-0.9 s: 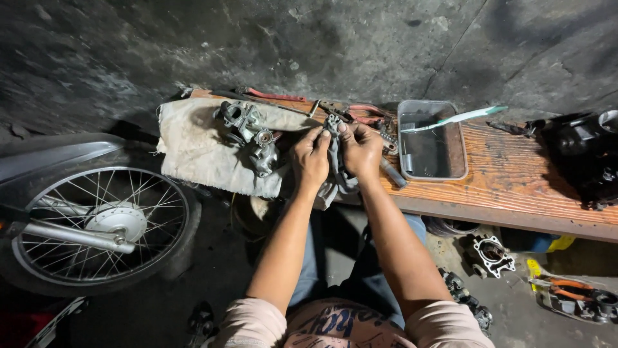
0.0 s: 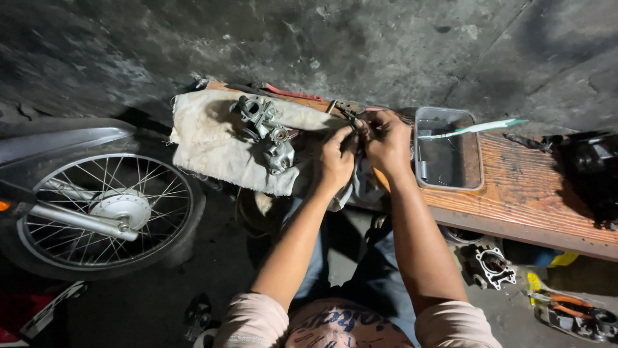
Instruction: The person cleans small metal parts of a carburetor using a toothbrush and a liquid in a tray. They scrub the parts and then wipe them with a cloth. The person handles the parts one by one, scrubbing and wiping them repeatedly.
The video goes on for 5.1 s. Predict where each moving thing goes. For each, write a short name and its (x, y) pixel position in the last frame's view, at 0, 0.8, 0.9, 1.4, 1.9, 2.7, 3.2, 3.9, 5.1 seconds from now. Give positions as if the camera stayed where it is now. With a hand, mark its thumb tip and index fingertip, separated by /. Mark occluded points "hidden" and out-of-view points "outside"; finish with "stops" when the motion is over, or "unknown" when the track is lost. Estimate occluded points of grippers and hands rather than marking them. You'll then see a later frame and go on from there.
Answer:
grey wiping rag: (353, 179) (357, 175) (359, 176) (327, 182) (292, 189) (316, 185) (329, 181) (363, 182) (363, 182)
small metal carburetor cover: (359, 126) (359, 119) (361, 113) (305, 109) hidden hidden (293, 120) stops
left hand: (356, 140)/(355, 129) (361, 139)/(358, 122) (360, 137)/(354, 115) (325, 173)/(316, 154) (288, 196)/(284, 184) (310, 170)/(310, 155) (362, 123)/(366, 111) (405, 143)/(411, 136) (398, 138)/(389, 140)
right hand: (356, 123)/(362, 121) (363, 121)/(368, 114) (367, 116)/(372, 111) (308, 115)/(309, 100) (287, 123)/(284, 109) (318, 121)/(317, 108) (346, 170)/(345, 160) (427, 174)/(433, 156) (418, 137)/(420, 128)

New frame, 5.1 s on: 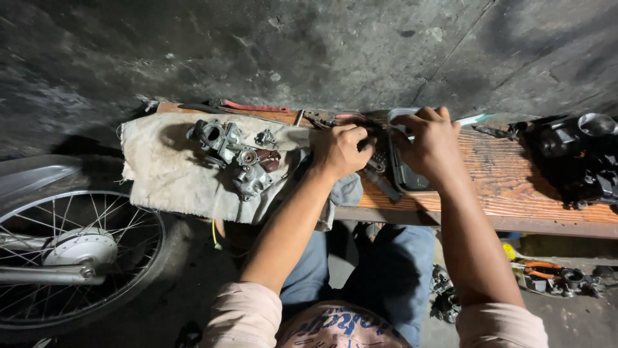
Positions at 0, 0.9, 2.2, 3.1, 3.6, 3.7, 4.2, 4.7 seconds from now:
grey wiping rag: (343, 190) (343, 190) (343, 190) (334, 187) (332, 175) (331, 176) (331, 190) (331, 193)
dark carburetor slide with needle: hidden (395, 133) (387, 148) (338, 100) (309, 121) (305, 138) (324, 160) (328, 157)
left hand: (373, 140)/(365, 144) (383, 143)/(387, 129) (400, 157)/(397, 132) (334, 108)/(336, 87) (304, 127)/(317, 108) (303, 144)/(311, 121) (328, 169)/(324, 149) (335, 170)/(326, 147)
right hand: (393, 136)/(394, 127) (402, 122)/(400, 124) (391, 133)/(388, 135) (338, 195)/(344, 172) (354, 177)/(354, 170) (355, 173)/(356, 170) (332, 166)/(335, 154) (334, 165)/(332, 159)

